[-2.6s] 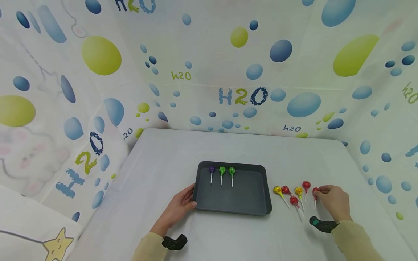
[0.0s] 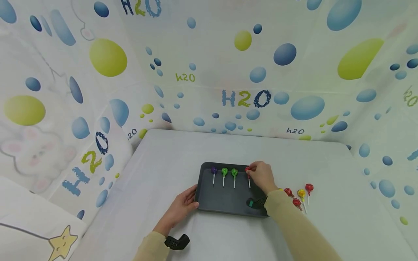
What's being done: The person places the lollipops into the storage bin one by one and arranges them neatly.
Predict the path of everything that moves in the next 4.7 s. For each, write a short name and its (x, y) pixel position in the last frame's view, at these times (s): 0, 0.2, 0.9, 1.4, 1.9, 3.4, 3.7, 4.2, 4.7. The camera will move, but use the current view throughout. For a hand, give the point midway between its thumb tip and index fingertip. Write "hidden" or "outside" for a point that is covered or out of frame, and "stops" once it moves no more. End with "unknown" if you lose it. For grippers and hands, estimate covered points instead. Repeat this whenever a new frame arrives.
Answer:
right hand: (243, 170) (242, 172) (240, 174) (240, 173) (240, 173) (290, 168) (303, 173) (306, 184) (305, 189)

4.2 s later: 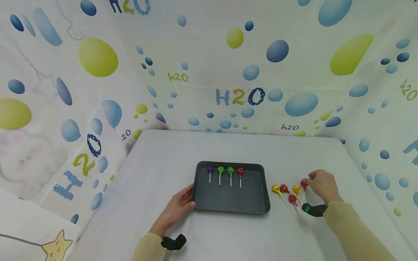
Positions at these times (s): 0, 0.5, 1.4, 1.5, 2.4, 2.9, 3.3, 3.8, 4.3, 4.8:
red lollipop: (304, 186) (305, 186) (303, 178) (299, 174) (263, 166) (251, 173) stops
right hand: (301, 180) (300, 184) (299, 177) (294, 174) (259, 164) (247, 170) stops

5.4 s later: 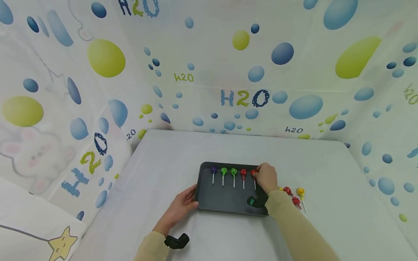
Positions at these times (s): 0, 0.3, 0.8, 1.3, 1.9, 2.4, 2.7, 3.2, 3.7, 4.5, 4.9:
yellow lollipop: (301, 194) (301, 194) (301, 194) (301, 194) (301, 194) (300, 194) (300, 194) (301, 194) (302, 188) (279, 174) (259, 172)
right hand: (251, 172) (253, 169) (271, 162) (294, 166) (301, 181) (298, 190) (296, 191) (296, 191) (297, 186) (273, 172) (255, 168)

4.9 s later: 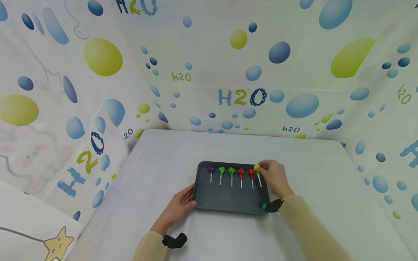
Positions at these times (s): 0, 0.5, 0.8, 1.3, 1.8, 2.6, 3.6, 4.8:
yellow lollipop: (257, 170) (236, 175) (227, 180) (218, 186) (213, 192) stops
right hand: (253, 167) (230, 171) (221, 176) (212, 183) (208, 189) (208, 191) (211, 188) (279, 178)

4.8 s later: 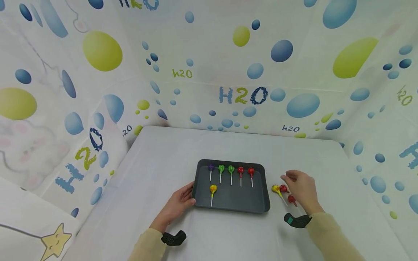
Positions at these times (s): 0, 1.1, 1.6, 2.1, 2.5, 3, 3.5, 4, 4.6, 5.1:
red lollipop: (284, 189) (283, 189) (284, 182) (281, 171) (271, 167) (242, 179) (227, 188) (224, 190) stops
right hand: (279, 177) (279, 190) (280, 183) (276, 173) (266, 166) (237, 176) (221, 186) (219, 189) stops

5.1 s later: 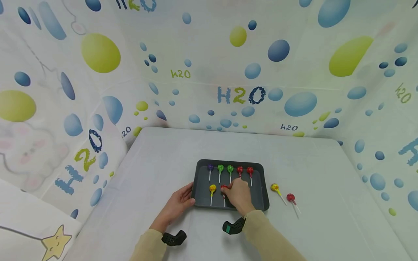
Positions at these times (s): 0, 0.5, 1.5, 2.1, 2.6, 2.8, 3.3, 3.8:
right hand: (219, 191) (219, 191) (261, 175) (290, 187) (289, 196) (288, 197) stops

